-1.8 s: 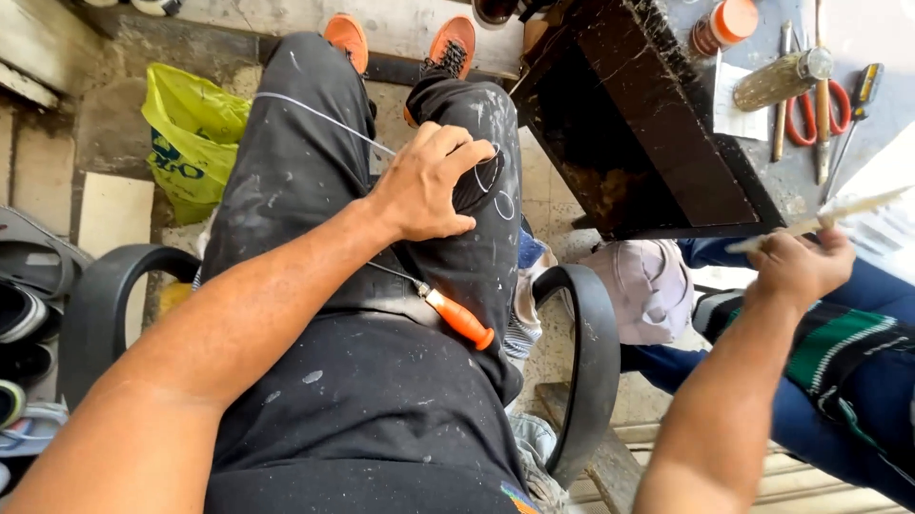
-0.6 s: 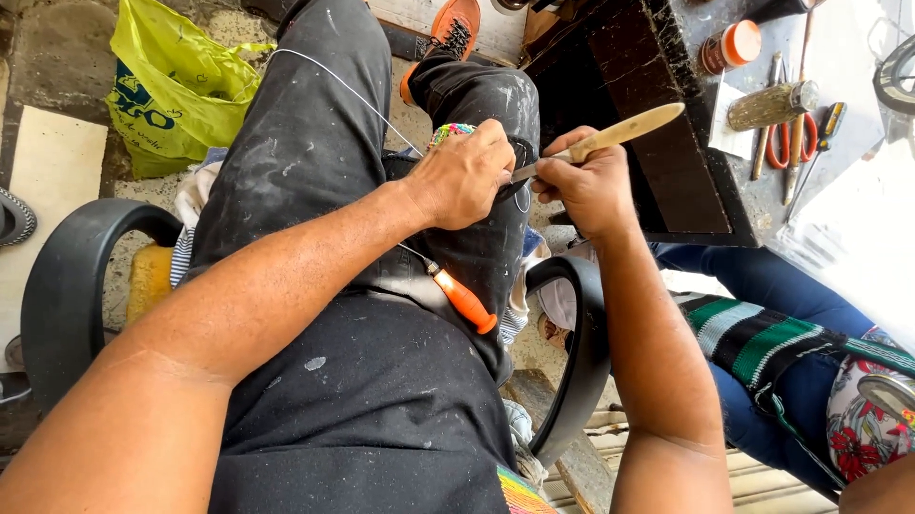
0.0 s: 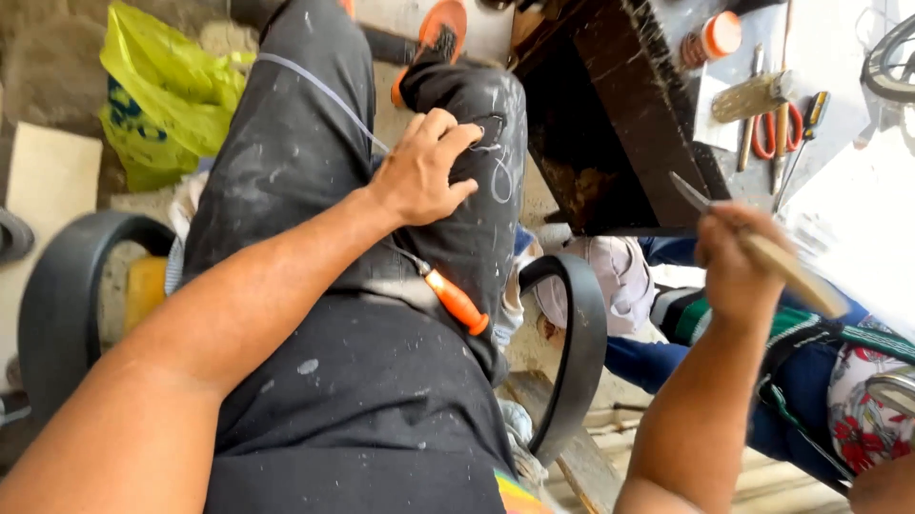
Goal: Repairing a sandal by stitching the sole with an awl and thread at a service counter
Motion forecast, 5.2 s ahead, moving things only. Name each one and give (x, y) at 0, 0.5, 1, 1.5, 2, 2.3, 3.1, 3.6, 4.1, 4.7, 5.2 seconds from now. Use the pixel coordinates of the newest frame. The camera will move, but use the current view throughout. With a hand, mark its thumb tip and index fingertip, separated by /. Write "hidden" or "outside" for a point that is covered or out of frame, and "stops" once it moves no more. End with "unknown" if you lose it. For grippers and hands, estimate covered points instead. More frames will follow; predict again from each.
wooden-handled knife: (752, 241) (657, 244) (548, 178) (531, 167) (538, 164) (545, 187) (780, 167) (759, 194) stops
gray flip-flop with multicolored strap: (460, 154) (440, 169) (425, 181) (412, 167) (415, 168) (426, 168) (426, 177) (532, 129) (583, 168) (905, 397) outside
white thread: (335, 97) (335, 97) (357, 110) (363, 110) (373, 111) (370, 105) (528, 111) (528, 111) (531, 164) (364, 217) (357, 222)
left hand: (469, 186)/(476, 136) (472, 128)/(503, 138) (495, 145)/(493, 152) (490, 131)/(488, 144) (490, 134)/(485, 144) (467, 105)/(470, 122) (414, 183)/(403, 173) (526, 143)/(499, 139) (485, 157)/(458, 175) (327, 178)/(313, 179) (326, 178)/(312, 174)
right hand: (707, 221)/(710, 215) (657, 258)/(656, 232) (556, 192)/(549, 177) (544, 170)/(539, 168) (553, 169)/(544, 166) (562, 179)/(547, 182) (754, 198)/(771, 169) (539, 231)/(563, 166) (561, 220)/(589, 177) (855, 404)/(848, 376) (871, 419)/(860, 390)

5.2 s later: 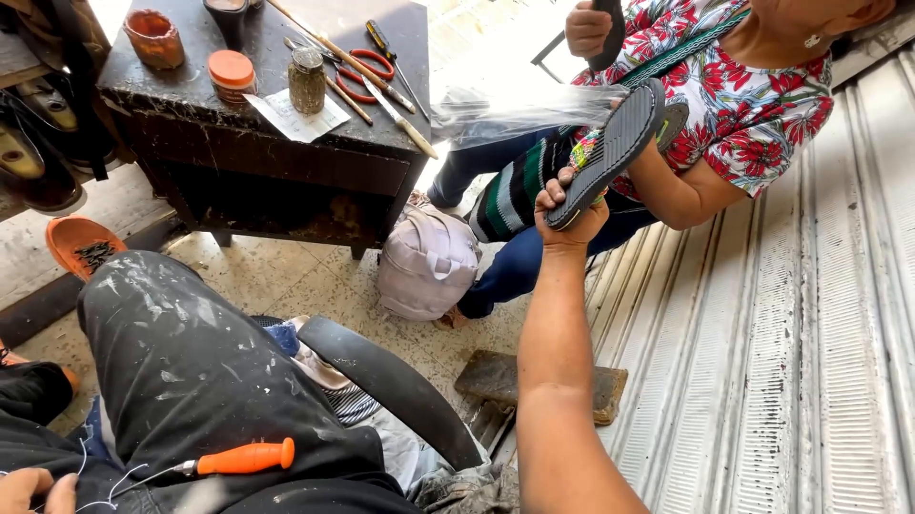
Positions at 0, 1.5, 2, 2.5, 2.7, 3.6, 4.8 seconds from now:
gray flip-flop with multicolored strap: (608, 154) (602, 164) (610, 164) (578, 167) (531, 185) (491, 190) (387, 108)
white thread: (97, 500) (102, 511) (104, 509) (99, 508) (93, 508) (83, 476) hidden
left hand: (75, 472)/(55, 487) (75, 476)/(57, 489) (77, 476)/(60, 490) (72, 476)/(56, 493) (74, 477)/(53, 494) (75, 492)/(60, 507) unknown
right hand: (594, 186)/(572, 176) (596, 199)/(563, 187) (604, 205)/(566, 190) (574, 200)/(547, 190) (530, 214)/(515, 207) (485, 218)/(487, 202) (442, 153)/(454, 131)

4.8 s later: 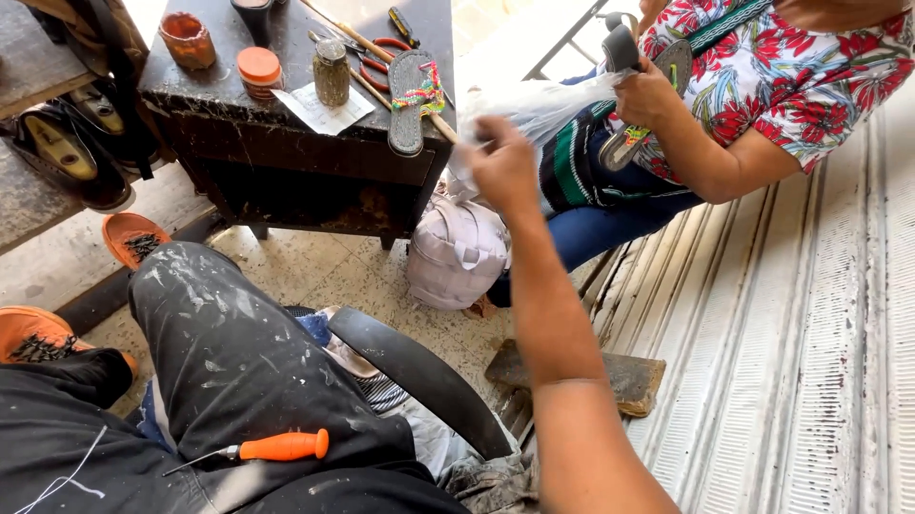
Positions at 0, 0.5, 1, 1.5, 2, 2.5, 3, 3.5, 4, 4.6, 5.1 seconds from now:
black strap sandal with brown and gold insole: (620, 46) (605, 35) (551, 127) (134, 316) outside outside outside (23, 435) (3, 444) (115, 389) (137, 391)
right hand: (465, 145)/(476, 122) (603, 61)/(636, 35) (571, 176)/(580, 167) (366, 326)/(383, 329) (295, 383)/(299, 373) (332, 344)/(339, 298) (356, 264)/(344, 252) (362, 259)/(344, 248) (346, 253)/(328, 247) (347, 305)/(340, 264) (352, 309)/(354, 273)

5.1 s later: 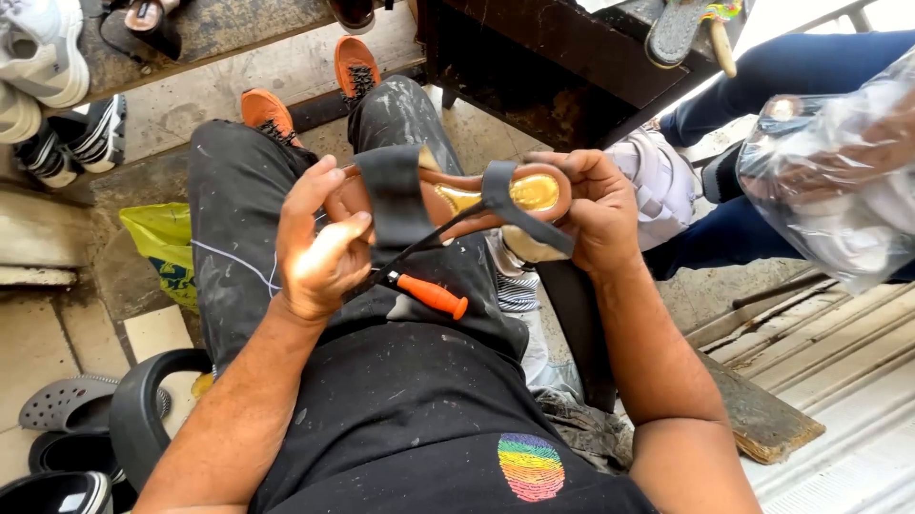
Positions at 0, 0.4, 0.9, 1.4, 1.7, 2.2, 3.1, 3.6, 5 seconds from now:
black strap sandal with brown and gold insole: (449, 197) (435, 194) (449, 205) (452, 202) (451, 202) (464, 193) (453, 179) (470, 174) (509, 148)
left hand: (347, 202)/(366, 221) (358, 205)/(363, 215) (365, 209)/(370, 220) (367, 210)/(376, 224) (371, 209)/(375, 221) (399, 214)/(385, 205) (415, 222)/(414, 218) (419, 224)/(422, 217) (417, 188)/(430, 191)
right hand: (551, 209)/(573, 173) (525, 265)/(535, 166) (578, 169)/(571, 168) (584, 161)/(573, 160) (586, 166)/(574, 163) (618, 160)/(569, 137) (542, 173)/(513, 123) (582, 160)/(579, 108) (615, 135)/(650, 60)

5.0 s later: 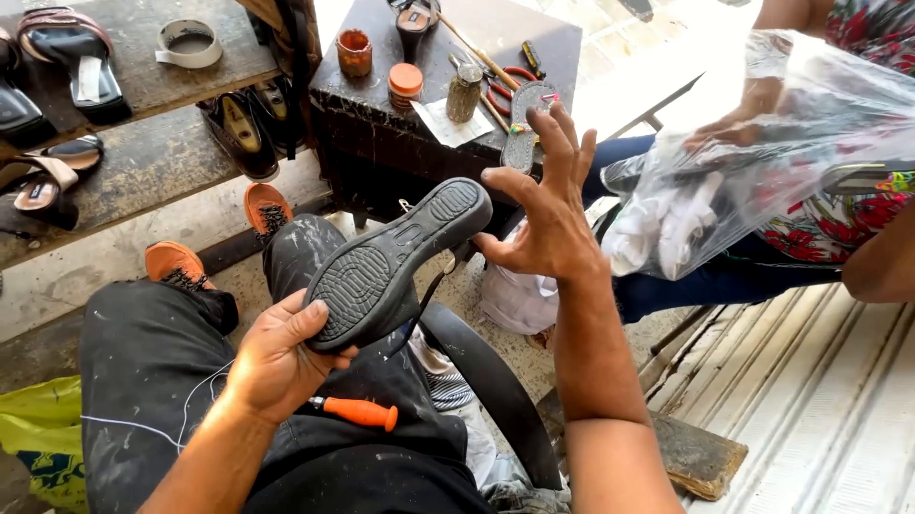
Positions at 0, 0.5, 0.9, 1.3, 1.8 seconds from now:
black strap sandal with brown and gold insole: (400, 260) (395, 257) (415, 286) (605, 102) (536, 58)
left hand: (324, 308)/(337, 309) (324, 306)/(339, 306) (324, 314)/(347, 320) (258, 346)/(261, 331) (128, 364)/(130, 344)
right hand: (479, 236)/(482, 184) (480, 234)/(474, 186) (476, 267)/(469, 236) (588, 165)/(604, 150) (558, 89)/(557, 73)

